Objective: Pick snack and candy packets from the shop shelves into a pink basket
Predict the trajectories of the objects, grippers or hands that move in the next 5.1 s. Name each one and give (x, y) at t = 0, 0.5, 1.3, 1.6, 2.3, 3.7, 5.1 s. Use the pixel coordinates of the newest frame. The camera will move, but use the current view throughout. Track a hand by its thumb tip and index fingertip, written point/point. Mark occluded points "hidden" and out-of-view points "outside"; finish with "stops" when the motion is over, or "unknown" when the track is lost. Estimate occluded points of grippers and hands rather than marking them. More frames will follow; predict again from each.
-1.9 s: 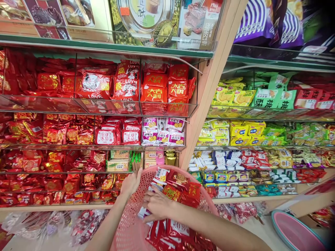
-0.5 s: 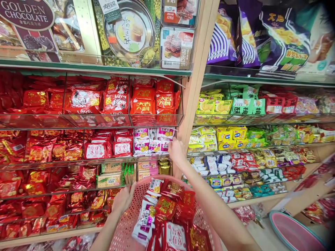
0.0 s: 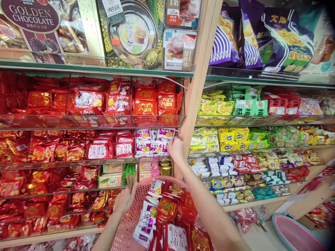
pink plastic basket: (163, 229) (164, 230) (163, 235) (163, 241) (164, 241) (165, 242) (164, 236)
white and purple snack packet: (167, 146) (167, 146) (160, 140) (155, 153) (148, 213) stops
right hand: (173, 139)/(170, 142) (173, 138)/(171, 140) (166, 140)/(163, 143) (163, 155)/(161, 160) (154, 198)/(159, 205) (158, 220)/(158, 215) (135, 222)/(135, 208)

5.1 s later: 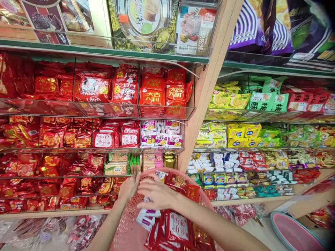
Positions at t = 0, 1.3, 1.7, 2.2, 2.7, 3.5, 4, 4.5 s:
white and purple snack packet: (149, 200) (152, 202) (152, 202) (152, 201) (152, 204) (151, 208) (150, 209) hidden
white and purple snack packet: (175, 140) (175, 140) (175, 140) (173, 138) (151, 183) (154, 198) hidden hidden
right hand: (139, 208)/(139, 195) (176, 142)/(172, 129) (178, 141)/(176, 137) (176, 141)/(175, 140) (156, 186)/(154, 182) (158, 198)/(152, 195) unknown

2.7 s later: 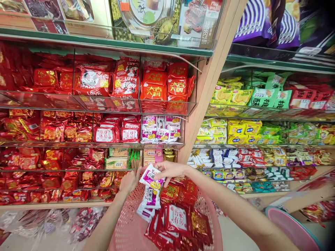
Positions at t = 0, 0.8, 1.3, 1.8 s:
white and purple snack packet: (152, 177) (154, 191) hidden hidden
right hand: (156, 180)/(155, 176) (158, 191)/(153, 188) unknown

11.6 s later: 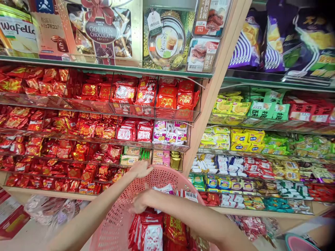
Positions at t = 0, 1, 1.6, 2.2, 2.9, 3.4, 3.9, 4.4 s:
pink plastic basket: (153, 223) (160, 178) (158, 176) (155, 180) (147, 212) (147, 216) (142, 221) (149, 208)
white and purple snack packet: (165, 190) (164, 183) (161, 181) (159, 184) (160, 183) (162, 184) (158, 183) (156, 186)
left hand: (153, 167)/(147, 171) (152, 163)/(148, 166) (151, 161)/(148, 164) (149, 163)/(145, 165) (151, 160)/(147, 162) (151, 160)/(147, 163) (148, 160)/(144, 161) (146, 162)/(142, 164)

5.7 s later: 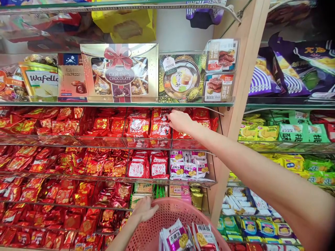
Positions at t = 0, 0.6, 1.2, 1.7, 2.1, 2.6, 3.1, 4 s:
pink plastic basket: (172, 233) (171, 234) (170, 235) (171, 240) (171, 245) outside outside outside
white and purple snack packet: (177, 238) (175, 237) (174, 237) (174, 238) (174, 240) (175, 240) (178, 241) (178, 245)
red LOVE snack packet: (161, 127) (160, 127) (161, 128) (161, 128) (161, 127) (162, 121) (163, 219) (144, 241)
right hand: (172, 121)/(170, 122) (170, 125)/(169, 122) (172, 124)/(172, 125) (170, 124)/(172, 125) (170, 122)/(174, 124) (171, 111)/(176, 113) (171, 199)/(175, 200) (150, 235)/(152, 233)

